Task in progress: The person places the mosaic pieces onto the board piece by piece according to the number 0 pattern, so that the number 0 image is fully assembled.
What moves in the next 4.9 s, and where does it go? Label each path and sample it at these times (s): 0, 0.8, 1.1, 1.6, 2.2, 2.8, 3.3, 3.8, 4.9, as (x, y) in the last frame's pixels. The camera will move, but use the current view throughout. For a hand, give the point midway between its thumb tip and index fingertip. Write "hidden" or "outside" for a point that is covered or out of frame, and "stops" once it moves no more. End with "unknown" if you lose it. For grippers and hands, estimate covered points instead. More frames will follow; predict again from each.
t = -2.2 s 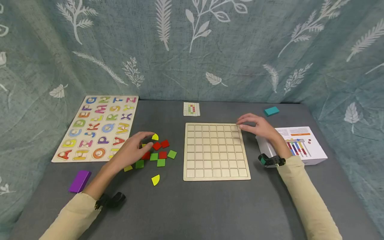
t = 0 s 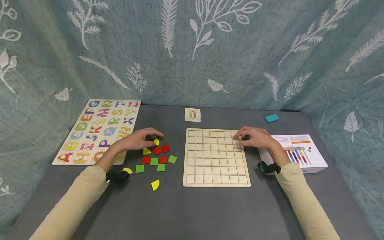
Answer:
yellow quarter-circle tile: (157, 141) (159, 140) (158, 140) (158, 136) (165, 131) (185, 136) (195, 135) (204, 137) (209, 139)
left hand: (153, 139) (154, 142) (154, 141) (156, 138) (163, 132) (180, 136) (190, 135) (198, 141) (203, 142)

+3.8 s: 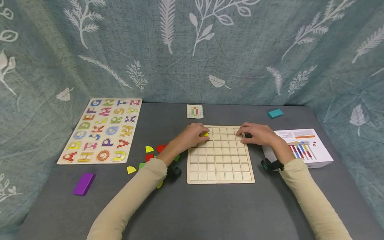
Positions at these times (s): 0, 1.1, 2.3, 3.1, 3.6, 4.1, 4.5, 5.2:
left hand: (201, 138) (206, 140) (179, 146) (144, 161) (140, 155) (144, 147) (144, 148) (147, 148)

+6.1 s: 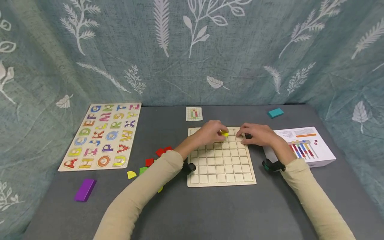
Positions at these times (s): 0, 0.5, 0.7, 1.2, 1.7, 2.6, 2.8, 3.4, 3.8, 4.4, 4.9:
left hand: (217, 136) (220, 138) (220, 139) (218, 140) (206, 144) (142, 160) (140, 156) (145, 149) (152, 146) (156, 150) (155, 151)

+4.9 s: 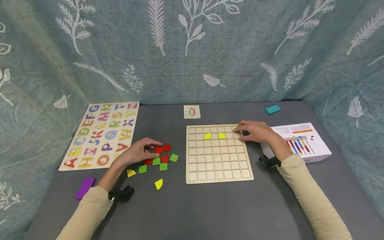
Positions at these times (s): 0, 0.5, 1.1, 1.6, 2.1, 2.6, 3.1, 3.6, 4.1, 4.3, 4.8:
red square tile: (158, 150) (159, 149) (160, 149) (175, 135) (214, 134) stops
left hand: (154, 150) (153, 152) (155, 150) (173, 137) (209, 137) (210, 137) (208, 139) (159, 149) (137, 162) (137, 162) (145, 158)

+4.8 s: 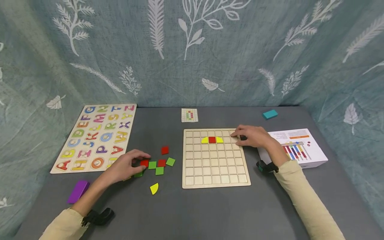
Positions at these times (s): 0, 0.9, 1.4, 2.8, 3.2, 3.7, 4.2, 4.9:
red square tile: (144, 163) (177, 146) (224, 144) (221, 146) stops
left hand: (142, 161) (174, 147) (219, 146) (173, 154) (155, 158) (154, 158) (160, 148) (162, 150)

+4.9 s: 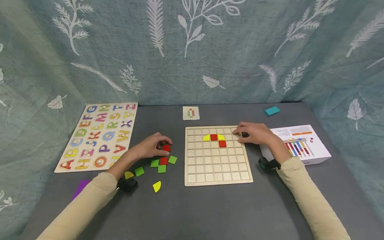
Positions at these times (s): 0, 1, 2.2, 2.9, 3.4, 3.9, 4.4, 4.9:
red square tile: (166, 148) (171, 145) (223, 150) stops
left hand: (164, 149) (169, 147) (216, 151) (217, 150) (216, 153) (201, 161) (155, 160) (159, 158)

